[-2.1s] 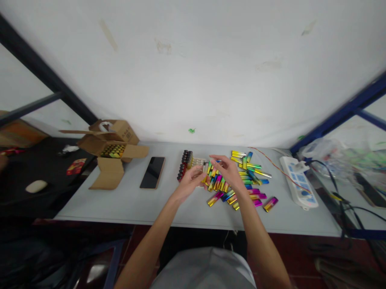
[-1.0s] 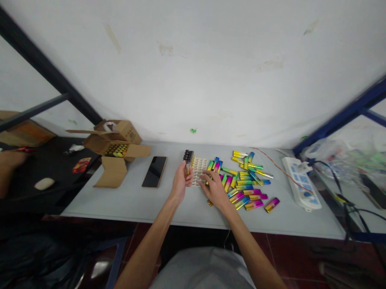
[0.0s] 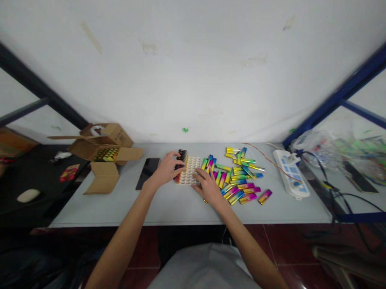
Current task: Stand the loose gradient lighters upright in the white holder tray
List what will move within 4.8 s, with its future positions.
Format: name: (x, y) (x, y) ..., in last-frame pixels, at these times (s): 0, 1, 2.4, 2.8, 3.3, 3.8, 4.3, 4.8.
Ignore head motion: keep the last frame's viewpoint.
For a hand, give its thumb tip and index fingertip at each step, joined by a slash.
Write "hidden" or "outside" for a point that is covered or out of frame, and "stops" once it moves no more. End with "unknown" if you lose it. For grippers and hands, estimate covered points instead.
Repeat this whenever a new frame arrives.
yellow lighter: (232, 150) (233, 150) (201, 175) (195, 181) (190, 178) (183, 172) (176, 166) (181, 167)
left hand: (185, 168)/(186, 166) (177, 166)/(177, 158) (209, 177)/(207, 180) (196, 169)/(198, 185) (195, 173)/(189, 187) unknown
right hand: (193, 185)/(192, 176) (236, 151)/(235, 147) (215, 157)/(214, 162) (217, 172)/(214, 174) (218, 176)/(216, 178) (210, 178)/(208, 179) (199, 183)/(197, 181) (195, 190)/(192, 180)

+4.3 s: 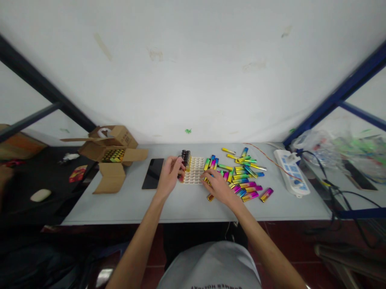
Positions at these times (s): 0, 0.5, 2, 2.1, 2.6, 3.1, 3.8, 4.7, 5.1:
yellow lighter: (229, 151) (229, 151) (227, 150) (227, 150) (207, 170) (194, 177) (191, 173) (186, 170) (187, 171)
left hand: (183, 159)/(182, 162) (187, 170)/(188, 169) (193, 171)/(197, 167) (194, 171)/(198, 168) (209, 173)/(209, 176) (199, 171)/(200, 169) (190, 162)/(196, 174) (187, 174)/(189, 171) (190, 175)/(190, 174)
right hand: (203, 182)/(200, 180) (199, 189)/(196, 179) (230, 152)/(232, 152) (230, 152)/(232, 151) (211, 171)/(208, 167) (212, 167)/(209, 164) (205, 176)/(202, 176) (204, 181)/(201, 180) (205, 180)/(202, 180)

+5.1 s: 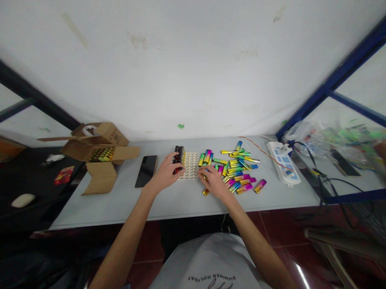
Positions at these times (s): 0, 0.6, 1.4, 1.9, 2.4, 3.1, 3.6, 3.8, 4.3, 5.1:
yellow lighter: (227, 152) (227, 152) (227, 152) (224, 151) (201, 158) (181, 164) (181, 166) (179, 171) (181, 167) (180, 171)
left hand: (184, 170)/(184, 169) (179, 157)/(176, 146) (174, 154)/(172, 147) (171, 159)/(169, 152) (201, 165)/(196, 158) (180, 156)/(185, 169) (182, 160)/(184, 171) (180, 159)/(183, 165) (182, 162)/(183, 158) (182, 172)/(182, 171)
right hand: (199, 175)/(197, 175) (187, 182)/(188, 167) (199, 168)/(198, 159) (223, 151)/(222, 150) (208, 156)/(207, 156) (205, 161)/(202, 164) (202, 166)/(199, 169) (198, 171)/(196, 172) (192, 182)/(189, 173) (194, 179)/(189, 174)

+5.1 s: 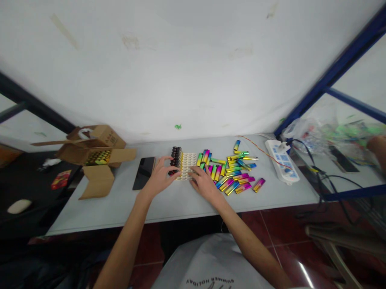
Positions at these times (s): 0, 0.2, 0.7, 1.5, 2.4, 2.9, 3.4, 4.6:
left hand: (180, 173)/(179, 172) (179, 173)/(179, 171) (180, 170)/(180, 160) (219, 186)/(223, 174) (219, 188)/(220, 172) (221, 186)/(221, 170) (220, 187)/(223, 173) (214, 184)/(218, 175)
right hand: (192, 180)/(187, 175) (191, 180)/(186, 175) (239, 164)/(235, 168) (275, 176)/(256, 182) (248, 167)/(246, 159) (258, 168)/(256, 160) (229, 160)/(228, 152) (255, 155)/(253, 154)

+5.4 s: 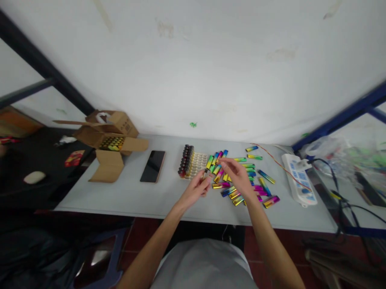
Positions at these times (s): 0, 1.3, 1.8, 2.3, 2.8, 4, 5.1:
yellow lighter with silver tip: (204, 176) (186, 169) (187, 173) (188, 174) hidden hidden (184, 173)
left hand: (212, 177)/(210, 180) (188, 170)/(190, 165) (186, 176)/(188, 173) (187, 175)/(190, 173) (194, 165)/(189, 149) (196, 162)/(192, 145) (216, 162)/(214, 162)
right hand: (222, 164)/(218, 161) (198, 183)/(195, 174) (199, 182)/(195, 174) (199, 182)/(195, 175) (198, 182)/(195, 174) (209, 177)/(208, 170) (253, 189)/(244, 185)

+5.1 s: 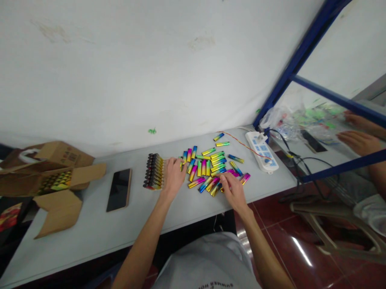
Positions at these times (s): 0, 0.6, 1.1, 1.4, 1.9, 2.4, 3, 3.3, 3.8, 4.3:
green lighter: hidden hidden hidden (206, 158) (170, 170) (160, 162) (149, 153) (157, 154) (163, 157) hidden
left hand: (186, 163)/(185, 163) (206, 167)/(204, 168) (211, 165)/(207, 163) (209, 160)/(207, 161) (176, 164)/(177, 176) unknown
right hand: (222, 177)/(216, 176) (225, 180)/(221, 182) (226, 180)/(222, 181) (227, 181)/(221, 185) (211, 181)/(209, 187) (198, 181)/(198, 188) (186, 174)/(185, 179) (169, 192)/(168, 179) (169, 190)/(167, 176) (184, 175)/(183, 174)

